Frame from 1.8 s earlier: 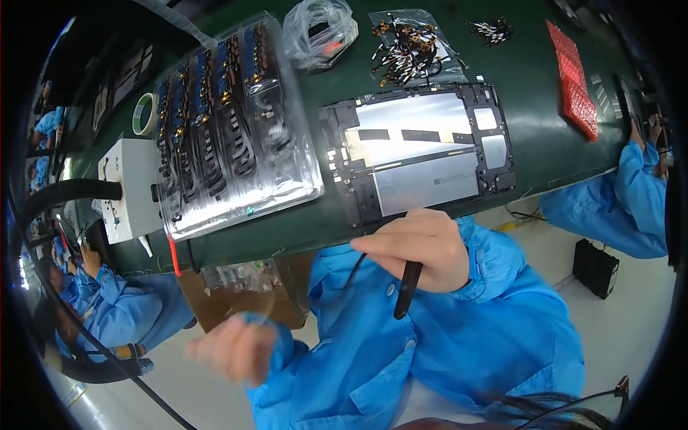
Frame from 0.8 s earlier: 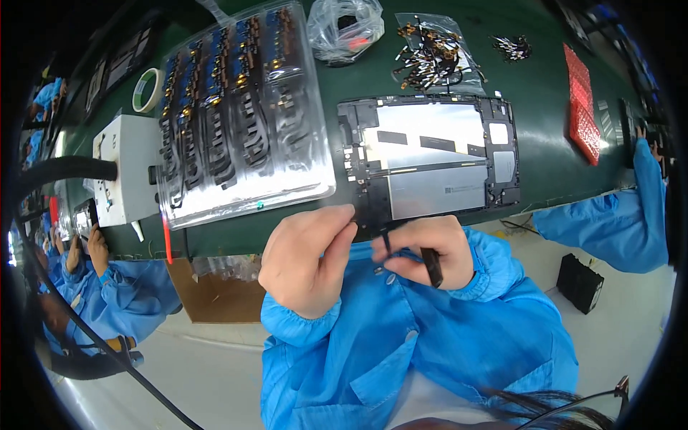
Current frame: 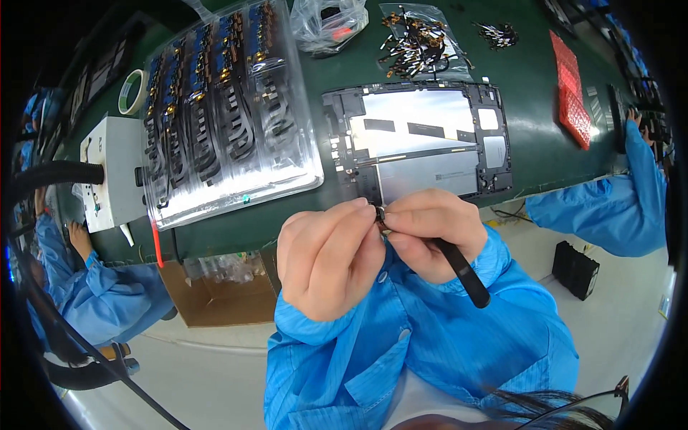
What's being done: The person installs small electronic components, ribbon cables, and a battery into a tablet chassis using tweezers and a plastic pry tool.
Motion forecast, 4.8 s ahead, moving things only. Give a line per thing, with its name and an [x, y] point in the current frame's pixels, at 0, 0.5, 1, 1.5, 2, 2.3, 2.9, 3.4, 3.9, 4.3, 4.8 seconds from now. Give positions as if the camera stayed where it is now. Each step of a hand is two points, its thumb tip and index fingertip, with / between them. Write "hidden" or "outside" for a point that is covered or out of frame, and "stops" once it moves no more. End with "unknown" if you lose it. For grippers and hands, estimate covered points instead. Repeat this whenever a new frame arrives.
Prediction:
black tweezers: [460, 269] [455, 248] [488, 241] [525, 107] [433, 136] [435, 146] [512, 121] [526, 116] [518, 120] [508, 114] [507, 107]
black ribbon cable with blue tab: [382, 220] [380, 231] [395, 243] [486, 82] [414, 100] [422, 98] [447, 114] [452, 111] [452, 119] [443, 116] [456, 105]
left hand: [371, 215]/[366, 209] [230, 212]/[226, 202] [241, 215]/[242, 201] [318, 240]/[326, 209] [394, 116]/[397, 58] [405, 124]/[415, 61] [410, 121]/[419, 69] [402, 132]/[420, 86] [402, 135]/[417, 109] [417, 130]/[421, 109] [432, 134]/[444, 106]
right hand: [382, 241]/[386, 220] [389, 239]/[387, 226] [428, 245]/[416, 235] [500, 87]/[498, 78] [444, 114]/[429, 97] [440, 124]/[428, 101] [500, 119]/[496, 96] [497, 109]/[495, 90] [489, 112]/[489, 94] [488, 108]/[486, 92] [490, 103]/[493, 85]

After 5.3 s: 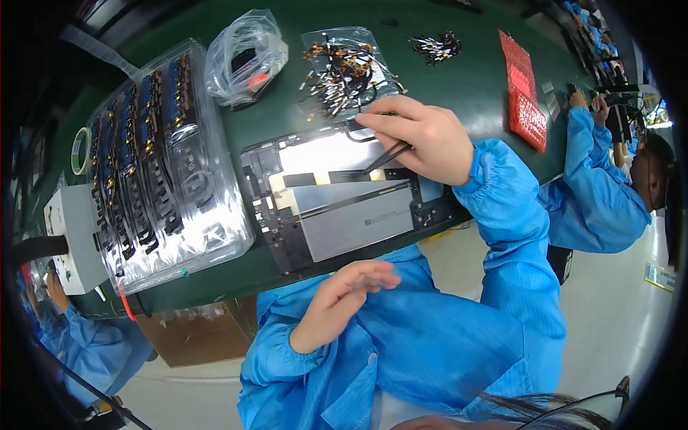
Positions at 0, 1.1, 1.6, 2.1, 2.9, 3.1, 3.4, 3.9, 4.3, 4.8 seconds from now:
tablet chassis with screen: [346, 193] [367, 193] [462, 161] [406, 212] [355, 195] [359, 189] [422, 109] outside outside [136, 28]
black tweezers: [387, 158] [390, 149] [593, 112] [520, 164] [468, 174] hidden hidden hidden hidden hidden
black ribbon cable with blue tab: [358, 134] hidden hidden hidden [379, 142] [384, 138] hidden hidden hidden hidden
left hand: [364, 297]/[386, 258] [378, 240]/[375, 220] [430, 236]/[488, 226] [415, 257]/[419, 237] [310, 299]/[300, 268] [299, 271]/[275, 243] [297, 319]/[279, 293] [415, 260]/[427, 251] [426, 254]/[449, 241] [411, 254]/[417, 248]
right hand: [385, 140]/[367, 122] [401, 141]/[384, 125] [495, 75]/[509, 29] [473, 131]/[464, 66] [451, 178]/[456, 155] [451, 189]/[457, 178] [518, 148]/[511, 129] outside outside outside

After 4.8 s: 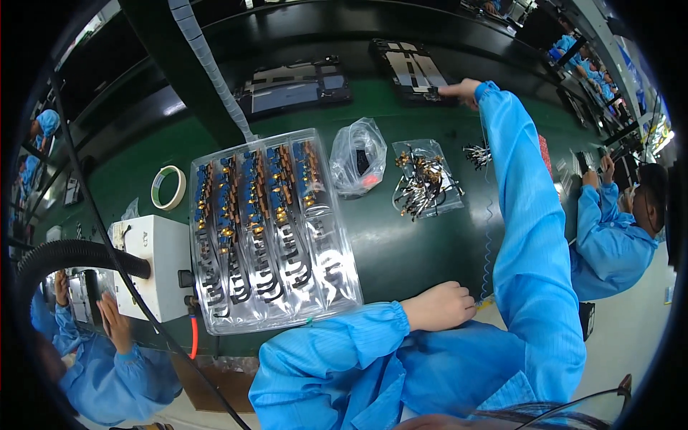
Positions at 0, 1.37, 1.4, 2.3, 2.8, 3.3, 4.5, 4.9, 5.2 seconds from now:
tablet chassis with screen: [411, 69] [367, 62] [370, 60] [444, 277] [425, 274] [433, 270] stops
black tweezers: hidden hidden hidden [443, 316] [507, 306] [394, 149] [374, 149] [367, 149] [378, 143]
left hand: [463, 315]/[467, 310] [459, 319]/[464, 313] [459, 319]/[463, 314] [409, 337]/[419, 323] [396, 332]/[397, 323] [413, 331]/[408, 326] [407, 328]/[411, 321] stops
right hand: [436, 91]/[455, 93] [391, 61]/[399, 66] [395, 58]/[403, 65] [430, 323]/[419, 321] [482, 312]/[462, 318] [381, 154]/[376, 140] [363, 158]/[359, 149] [359, 158]/[356, 149] [367, 152]/[362, 141]

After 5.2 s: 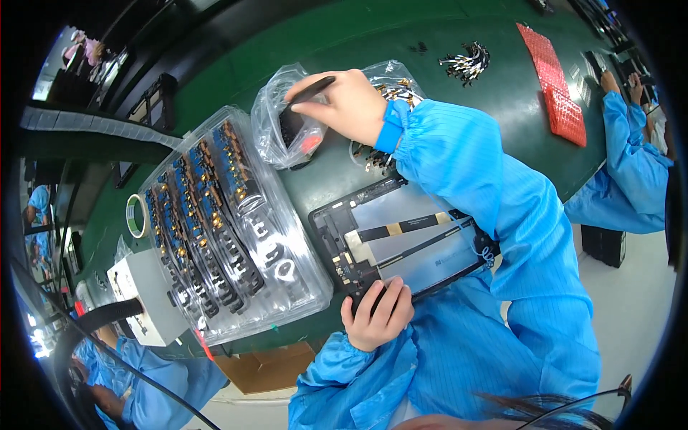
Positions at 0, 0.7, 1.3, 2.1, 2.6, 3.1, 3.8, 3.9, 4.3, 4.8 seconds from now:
black tweezers: [310, 92] [450, 319] [439, 334] [223, 408] [316, 386] [448, 127] [453, 159] [453, 164] [457, 159] [585, 223]
tiny black rubber ring: hidden [373, 335] [358, 340] hidden hidden hidden hidden hidden hidden hidden
left hand: [400, 298]/[404, 289] [318, 287]/[347, 222] [315, 299]/[333, 243] [232, 414]/[213, 403] [222, 415]/[201, 404] [402, 214]/[378, 177] [401, 222]/[389, 180] [402, 224]/[380, 178] [401, 221]/[369, 173] [364, 325]/[371, 302]
right hand: [297, 108]/[289, 98] [412, 329]/[395, 329] [403, 344]/[382, 338] [234, 418]/[230, 414] [309, 412]/[296, 410] [428, 155]/[415, 145] [430, 180]/[416, 169] [432, 180]/[418, 170] [433, 178]/[418, 165] [551, 221]/[546, 218]

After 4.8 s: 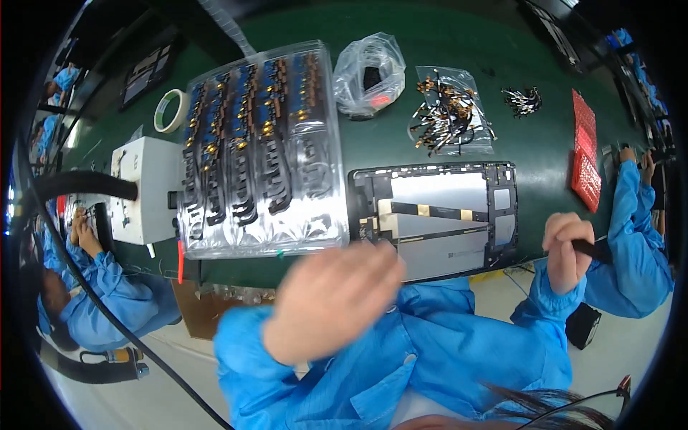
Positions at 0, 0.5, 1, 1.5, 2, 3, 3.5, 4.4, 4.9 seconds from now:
black tweezers: [589, 249] [523, 309] [491, 304] [437, 271] [439, 287] [414, 320] [436, 304] [437, 325] [441, 343]
black ribbon cable with blue tab: hidden hidden [255, 161] [364, 268] [368, 303] [375, 287] [383, 281] [394, 284] [388, 285]
left hand: [373, 283]/[391, 259] [257, 118]/[264, 112] [226, 147]/[226, 129] [378, 328]/[389, 325] [388, 301]/[390, 294] [249, 309]/[248, 306] [204, 308]/[199, 306] [368, 297]/[383, 281] [379, 286]/[375, 284]
right hand: [562, 240]/[557, 237] [483, 299]/[490, 281] [447, 298]/[428, 297] [390, 291]/[368, 273] [386, 289]/[381, 269] [381, 292]/[373, 277] [388, 289]/[384, 273] [389, 311]/[389, 289] [388, 307]/[396, 295]

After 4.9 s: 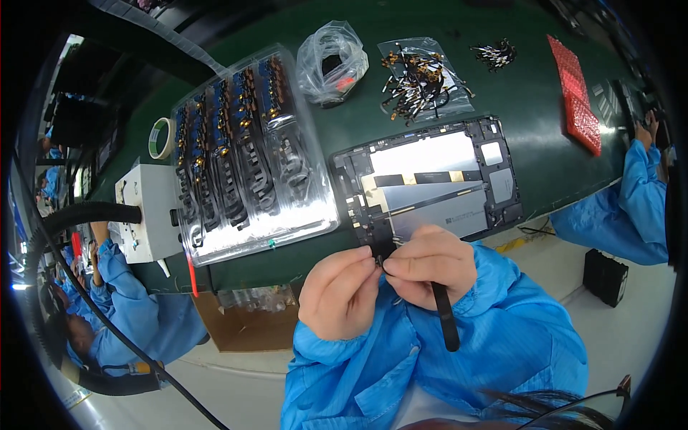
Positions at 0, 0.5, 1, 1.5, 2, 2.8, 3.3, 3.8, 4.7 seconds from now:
black tweezers: [445, 314] [435, 315] [428, 308] [442, 321] [563, 263] [443, 189] [512, 157] [520, 164] [518, 151]
black ribbon cable with blue tab: [382, 259] [377, 259] [369, 256] [378, 285] [513, 222] [423, 143] [453, 145] [461, 152] [458, 149]
left hand: [375, 263]/[367, 259] [373, 262]/[363, 256] [360, 255]/[354, 250] [260, 251]/[259, 244] [284, 259]/[275, 241] [406, 163]/[389, 102] [416, 182]/[424, 116] [415, 186]/[423, 140] [413, 182]/[418, 160]
right hand: [385, 282]/[387, 267] [380, 279]/[382, 266] [374, 274]/[374, 263] [382, 289]/[383, 277] [516, 222]/[525, 207] [454, 158]/[435, 142] [487, 135]/[482, 120] [504, 155]/[504, 136] [495, 144]/[495, 129]

